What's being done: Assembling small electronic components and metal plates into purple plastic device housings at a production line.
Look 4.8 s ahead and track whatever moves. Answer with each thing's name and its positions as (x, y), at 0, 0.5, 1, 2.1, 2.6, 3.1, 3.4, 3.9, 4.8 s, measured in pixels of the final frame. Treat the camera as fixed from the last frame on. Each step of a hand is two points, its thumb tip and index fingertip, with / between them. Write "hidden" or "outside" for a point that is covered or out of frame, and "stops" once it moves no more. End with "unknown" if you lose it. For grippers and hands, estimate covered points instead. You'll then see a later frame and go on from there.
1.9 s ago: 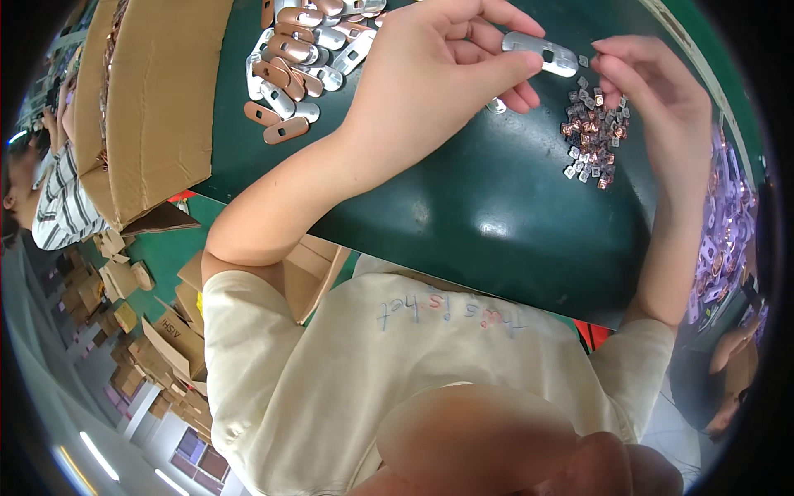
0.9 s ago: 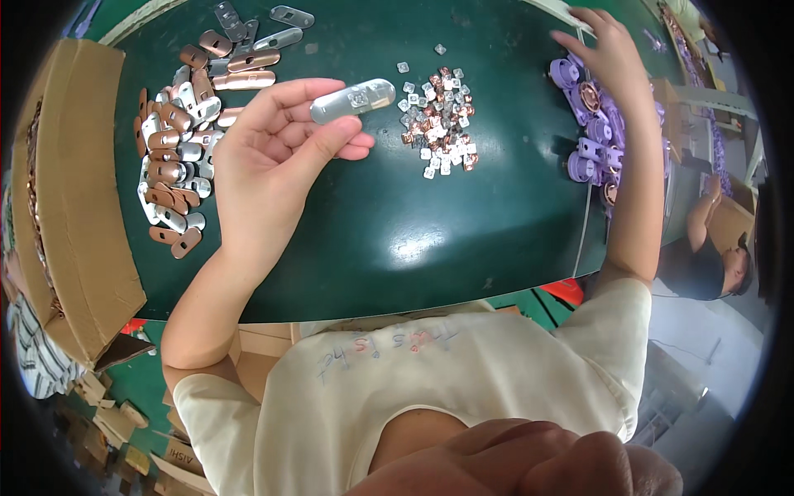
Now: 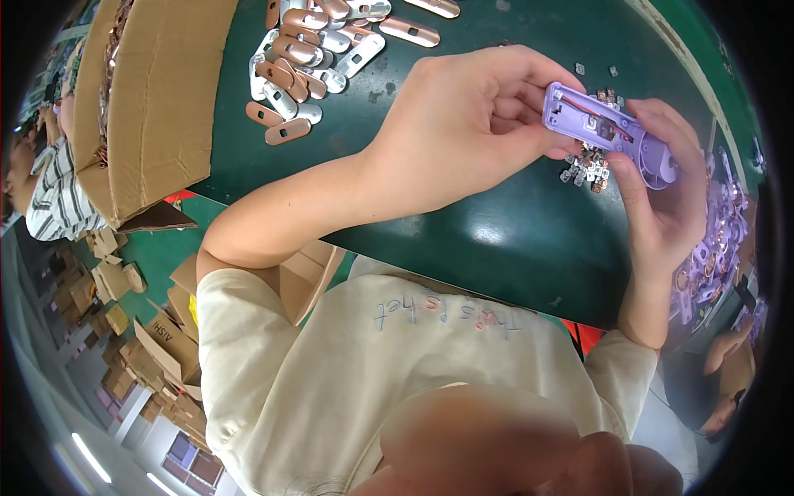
oval metal plate: hidden hidden (494, 96) (552, 66) (555, 76) (562, 88) (551, 80) (544, 75) (526, 53)
purple plastic housing: (610, 131) (588, 150) hidden hidden hidden hidden hidden hidden hidden
small square metal button: hidden hidden hidden (627, 86) (634, 81) (614, 95) hidden hidden (536, 53)
left hand: (563, 135)/(571, 96) (535, 121)/(537, 98) (488, 74)/(502, 50) (540, 73)/(544, 48) (539, 77)/(539, 57) (549, 88)/(551, 70) (548, 90)/(547, 74) (548, 96)/(544, 69) (517, 75)/(516, 45)
right hand: (609, 159)/(648, 116) (575, 160)/(598, 135) unknown

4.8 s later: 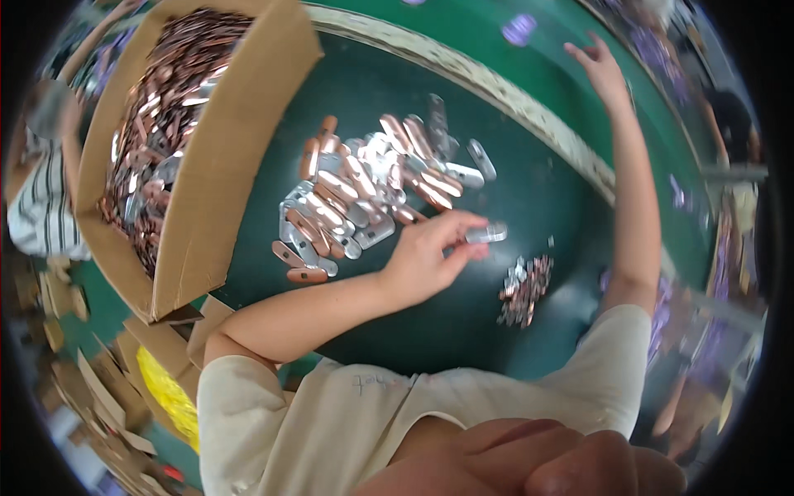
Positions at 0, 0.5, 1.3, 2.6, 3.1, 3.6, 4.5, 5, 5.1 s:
oval metal plate: (484, 233) (481, 242) (504, 319) hidden hidden hidden hidden hidden hidden
oval metal plate: (402, 210) (402, 210) (402, 210) (402, 210) (437, 239) (502, 298) (519, 329) (523, 337) (508, 326)
purple plastic housing: hidden (691, 195) (648, 251) (512, 325) hidden hidden hidden hidden hidden
small square metal button: (491, 232) (486, 242) (515, 320) hidden hidden hidden hidden hidden hidden
left hand: (474, 248)/(478, 225) (473, 253)/(479, 230) (485, 334)/(500, 300) (481, 322)/(475, 301) (427, 245)/(431, 239) (495, 310)/(501, 286) (508, 339)/(516, 318) (509, 349)/(529, 325) (497, 342)/(514, 311)
right hand: (565, 45)/(589, 34) (665, 204)/(678, 202) (675, 260)/(654, 234) (503, 320)/(518, 302) (579, 171)/(593, 166) (548, 287)/(553, 277) (548, 345)/(546, 338) (540, 346)/(545, 333) (526, 340)/(530, 321)

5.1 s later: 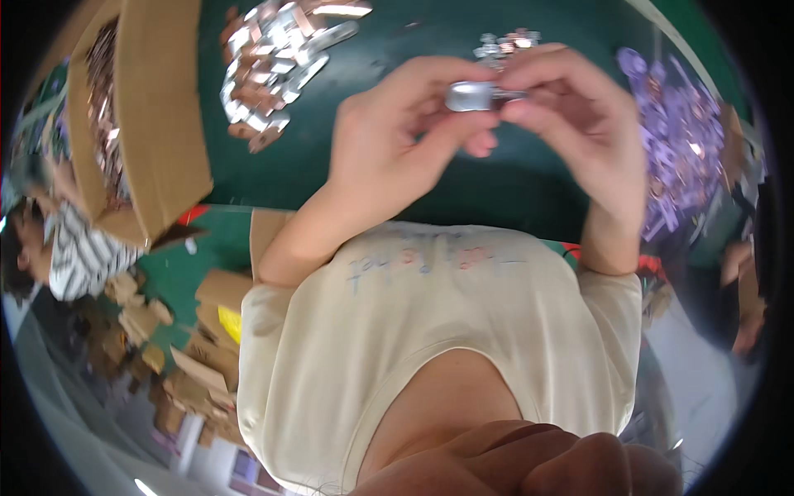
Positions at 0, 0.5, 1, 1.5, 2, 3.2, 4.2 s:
oval metal plate: (484, 95) (486, 81) (483, 81) (459, 101) hidden hidden hidden
oval metal plate: (333, 35) (333, 35) (333, 35) (333, 35) (333, 35) (410, 40) (406, 33)
purple plastic housing: hidden hidden (654, 98) (535, 114) (520, 114) hidden hidden
left hand: (478, 120)/(482, 72) (470, 103)/(475, 62) (465, 106)/(473, 60) (459, 126)/(475, 77) (470, 128)/(478, 90) (397, 50)/(405, 42) (419, 57)/(408, 27)
right hand: (520, 112)/(510, 80) (638, 60)/(640, 29) (658, 113)/(631, 65) (544, 125)/(553, 86) (524, 121)/(537, 91) (495, 32)/(498, 23) (452, 40)/(428, 10)

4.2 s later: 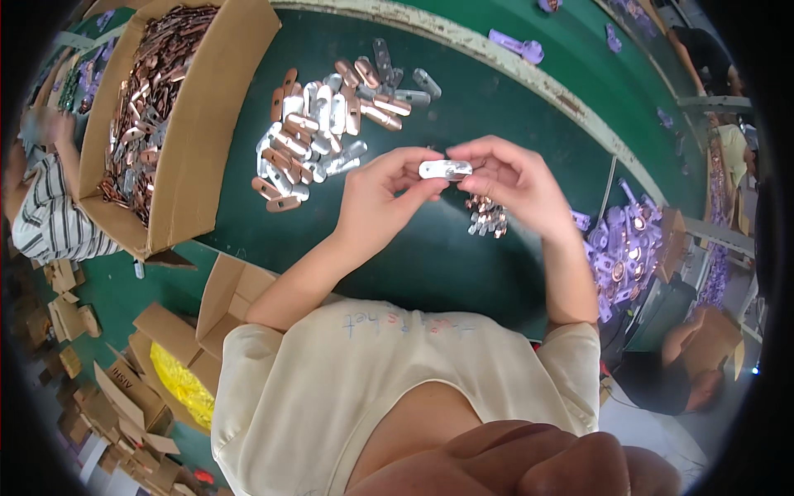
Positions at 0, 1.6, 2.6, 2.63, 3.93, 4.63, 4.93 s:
oval metal plate: hidden hidden hidden hidden hidden (429, 160) (444, 200)
purple plastic housing: (579, 219) (507, 203) (541, 80) (557, 59) hidden hidden hidden
left hand: (440, 184)/(438, 158) (463, 227)/(474, 189) (472, 129)/(451, 71) (467, 83)/(443, 33) outside (410, 154)/(430, 149) (433, 202)/(444, 196)
right hand: (468, 179)/(457, 151) (496, 223)/(522, 190) (543, 76)/(550, 77) (555, 60)/(562, 64) (537, 242)/(541, 230) (498, 197)/(497, 188) (507, 213)/(504, 199)

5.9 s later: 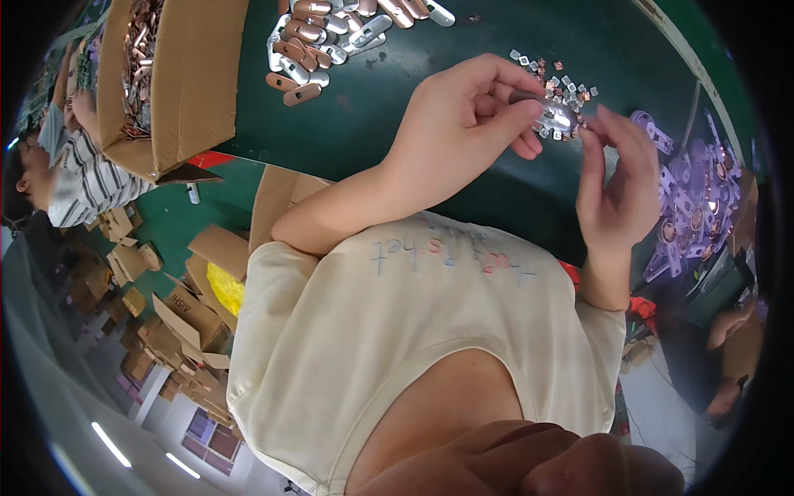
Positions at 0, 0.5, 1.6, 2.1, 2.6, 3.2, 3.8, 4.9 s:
oval metal plate: hidden hidden hidden hidden hidden hidden (460, 15) (530, 66)
purple plastic housing: (653, 131) (653, 131) (645, 140) (564, 140) (568, 148) outside hidden hidden
small square metal button: (583, 125) hidden (553, 102) hidden hidden hidden hidden hidden
left hand: (534, 105)/(541, 91) (543, 124)/(552, 103) (522, 116)/(535, 76) (521, 154)/(543, 106) (534, 148)/(548, 112) (504, 68)/(496, 38) (448, 7)/outside (513, 78)/(522, 47)
right hand: (589, 130)/(593, 117) (570, 154)/(567, 138) (629, 167)/(645, 132) (565, 165)/(593, 118) (569, 167)/(592, 126) outside (524, 51)/(521, 36) (550, 80)/(561, 49)

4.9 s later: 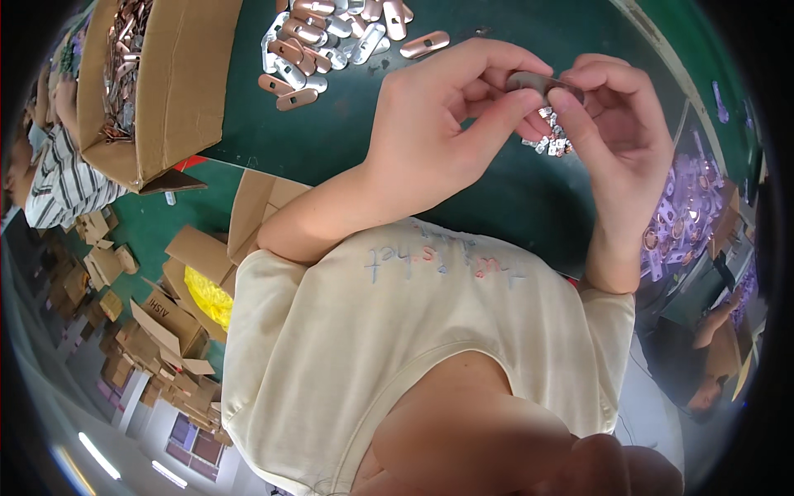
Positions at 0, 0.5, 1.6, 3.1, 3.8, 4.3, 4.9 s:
oval metal plate: (543, 87) (497, 36) (471, 30) (492, 91) (527, 115) hidden hidden
purple plastic housing: hidden hidden hidden (686, 43) (582, 144) (566, 146) (566, 18)
small square metal button: (551, 86) (503, 36) (476, 30) (500, 94) hidden hidden hidden
left hand: (526, 98)/(538, 68) (478, 43)/(479, 12) (469, 40)/(468, 20) (486, 107)/(495, 76) (518, 136)/(545, 90) (525, 146)/(539, 110) (494, 97)/(472, 53)
right hand: (560, 101)/(575, 74) (503, 228)/(557, 201) unknown

